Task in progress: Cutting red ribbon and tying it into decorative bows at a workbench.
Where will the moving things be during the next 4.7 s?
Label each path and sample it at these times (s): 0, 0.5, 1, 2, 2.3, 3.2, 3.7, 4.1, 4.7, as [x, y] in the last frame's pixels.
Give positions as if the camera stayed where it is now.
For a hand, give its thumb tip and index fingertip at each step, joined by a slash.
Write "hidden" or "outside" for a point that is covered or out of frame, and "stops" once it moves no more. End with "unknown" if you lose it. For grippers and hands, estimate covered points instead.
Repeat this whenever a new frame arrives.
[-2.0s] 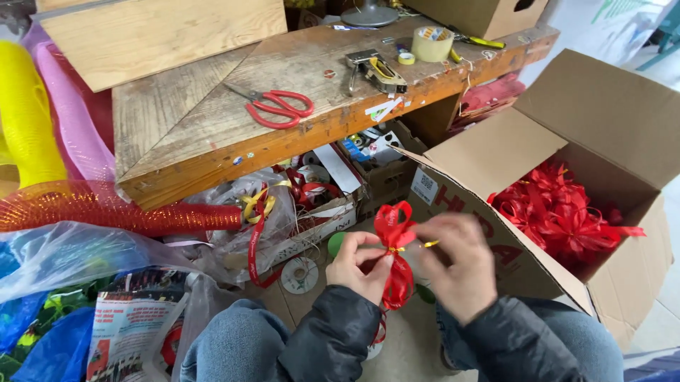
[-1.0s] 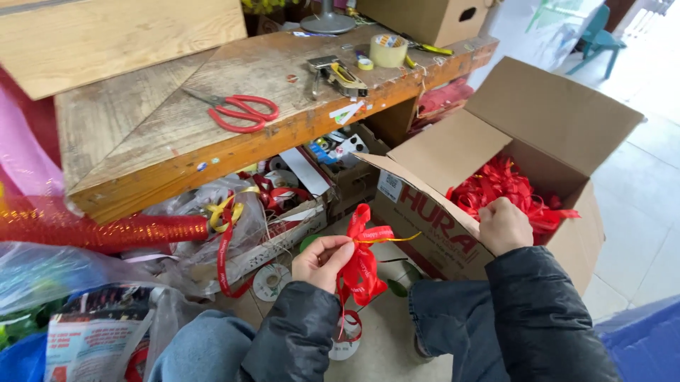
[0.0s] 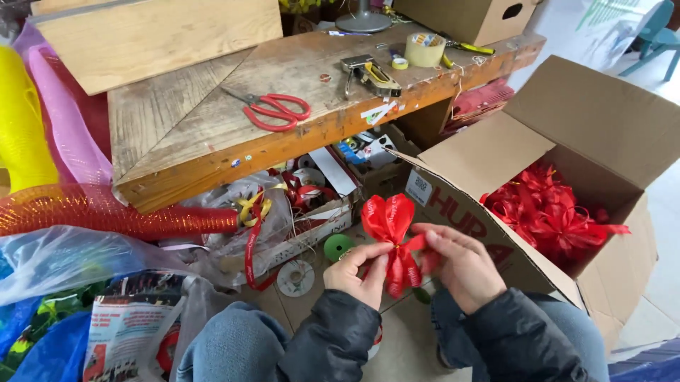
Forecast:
red ribbon bow: [395, 244] [404, 259] [409, 263] [406, 262] [399, 264] [401, 272] [408, 272] [403, 272] [400, 257]
left hand: [383, 255]/[392, 247] [394, 258]/[392, 254] [408, 268]/[397, 262] [414, 263]/[399, 249] [399, 268]/[385, 255] [410, 282]/[401, 254] [417, 277]/[405, 262] [403, 270]/[392, 250] [399, 276]/[382, 239]
right hand: [430, 236]/[413, 230] [421, 242]/[410, 236] [412, 240]/[415, 239] [424, 242]/[426, 231] [409, 256]/[414, 226] [397, 262]/[404, 229] [404, 259]/[412, 219] [407, 252]/[410, 226] [414, 251]/[429, 210]

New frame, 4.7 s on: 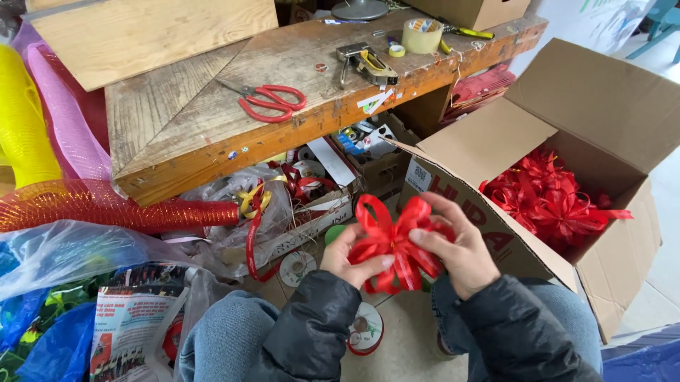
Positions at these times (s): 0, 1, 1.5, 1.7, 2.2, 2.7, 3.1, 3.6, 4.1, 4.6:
red ribbon bow: [395, 243] [253, 215] [218, 187] [231, 189] [297, 185] [313, 191] [315, 189] [286, 179] [303, 187] [310, 189]
red-handled scissors: [261, 99] [261, 99] [279, 113] [317, 158] [384, 262] [380, 265] [381, 266] [379, 271] [371, 263] [377, 257]
left hand: [395, 261]/[378, 226] [258, 218]/[260, 193] [249, 208]/[220, 163] [265, 206]/[236, 161] [330, 218]/[315, 165] [340, 224]/[329, 166] [338, 221]/[327, 163] [327, 208]/[300, 156] [344, 217]/[306, 167] [352, 225]/[317, 172]
right hand: [409, 236]/[424, 196] [331, 135]/[332, 127] [297, 131]/[305, 130] [340, 194]/[331, 184] [399, 280]/[392, 254] [391, 273]/[366, 277] [391, 272]/[379, 290] [409, 265]/[366, 280] [393, 258]/[353, 282] [390, 254]/[360, 278]

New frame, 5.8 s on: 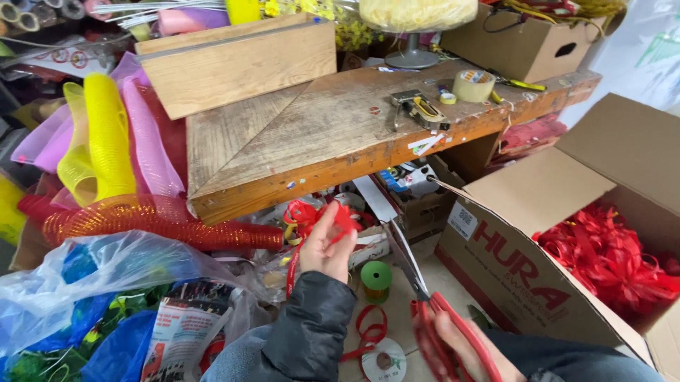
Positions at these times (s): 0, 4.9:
red-handled scissors: [431, 310] [348, 130]
right hand: [432, 308]/[413, 329] [449, 305]/[462, 317]

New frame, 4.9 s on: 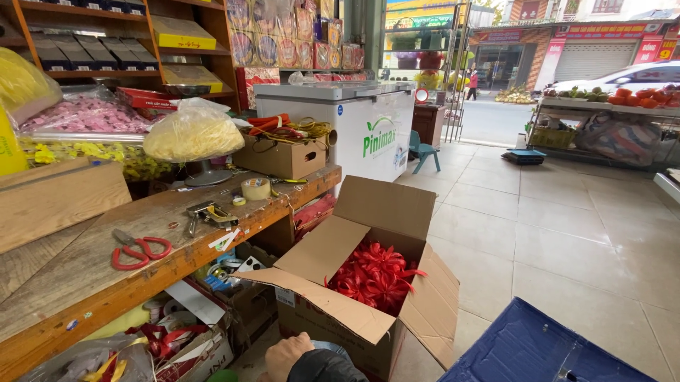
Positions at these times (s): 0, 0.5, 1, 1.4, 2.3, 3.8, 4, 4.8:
right hand: [271, 371]/[284, 375] [264, 377]/[291, 373] [291, 371]/[317, 381] [316, 371]/[334, 369] [306, 375]/[324, 373] [203, 349]/[203, 345] [208, 352]/[208, 349] [209, 335]/[206, 329]

